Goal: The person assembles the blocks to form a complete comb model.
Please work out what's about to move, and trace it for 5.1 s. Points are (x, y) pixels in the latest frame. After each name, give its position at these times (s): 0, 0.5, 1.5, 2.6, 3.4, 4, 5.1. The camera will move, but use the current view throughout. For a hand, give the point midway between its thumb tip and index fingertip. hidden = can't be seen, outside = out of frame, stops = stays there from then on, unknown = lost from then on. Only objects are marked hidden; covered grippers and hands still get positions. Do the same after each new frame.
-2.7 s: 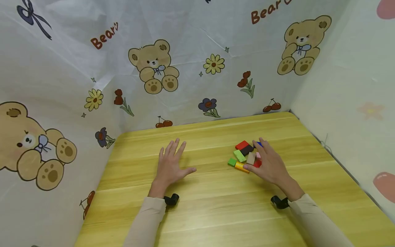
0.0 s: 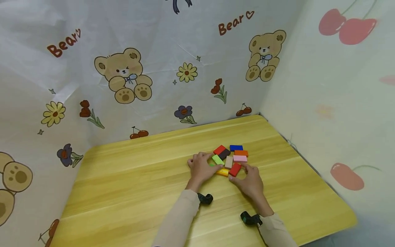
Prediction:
light green rectangular block: (218, 160) (218, 160) (218, 160) (212, 155) (185, 147) (173, 148) (164, 155)
red rectangular block: (235, 169) (235, 169) (236, 169) (234, 165) (218, 161) (201, 162) (170, 171)
left hand: (222, 159) (221, 159) (221, 159) (216, 154) (189, 147) (177, 148) (167, 155)
right hand: (238, 171) (240, 171) (239, 171) (238, 167) (222, 162) (205, 163) (173, 172)

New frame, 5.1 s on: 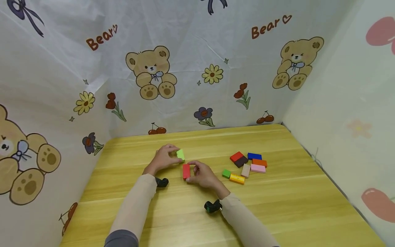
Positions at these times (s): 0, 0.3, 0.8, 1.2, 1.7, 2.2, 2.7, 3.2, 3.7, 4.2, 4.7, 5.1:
left hand: (184, 155) (181, 156) (182, 157) (181, 156) (181, 155) (181, 156) (179, 155) (176, 155) (178, 160) (181, 165) stops
right hand: (189, 173) (185, 172) (183, 172) (182, 171) (183, 169) (182, 169) (184, 170) (184, 171) (190, 172) (209, 167) (231, 157) (243, 159)

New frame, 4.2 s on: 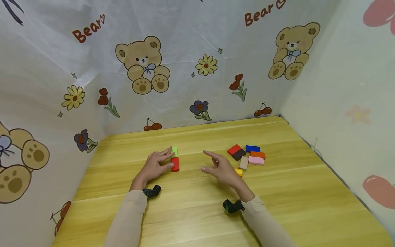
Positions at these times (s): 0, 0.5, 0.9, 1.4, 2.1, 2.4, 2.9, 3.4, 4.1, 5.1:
natural wood rectangular block: (244, 163) (244, 163) (244, 163) (244, 163) (244, 163) (243, 164) (244, 163) (244, 164) (244, 164) (238, 156)
right hand: (205, 160) (228, 150) (240, 151) (248, 157) (248, 163) (247, 165) (247, 164) (246, 165) (248, 165) (241, 157)

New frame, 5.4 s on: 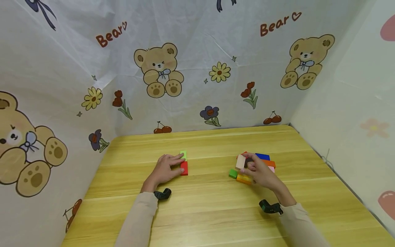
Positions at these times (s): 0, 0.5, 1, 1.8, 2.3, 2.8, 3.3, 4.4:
natural wood rectangular block: (241, 162) (229, 163) (220, 164) (196, 168) (188, 174) (185, 178) stops
right hand: (244, 163) (233, 164) (223, 165) (199, 169) (191, 176) (188, 179) stops

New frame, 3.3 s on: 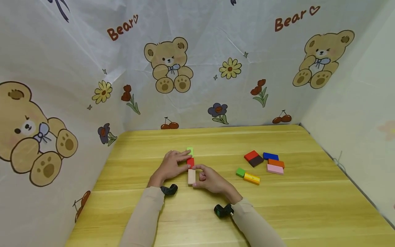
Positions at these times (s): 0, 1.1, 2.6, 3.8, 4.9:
right hand: (194, 177) (193, 178) (194, 177) (242, 159) (246, 171)

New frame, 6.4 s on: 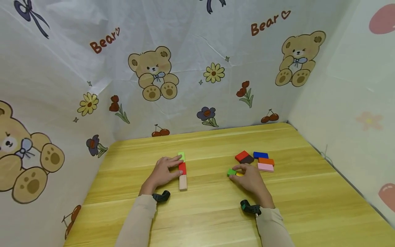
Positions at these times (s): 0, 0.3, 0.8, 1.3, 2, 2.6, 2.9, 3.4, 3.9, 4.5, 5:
small green cube: (231, 172) (232, 171) (227, 169) (217, 171) (195, 179) (183, 188) (182, 190) (182, 191) stops
right hand: (234, 174) (234, 172) (229, 171) (219, 173) (197, 181) (185, 190) (183, 192) (183, 193) stops

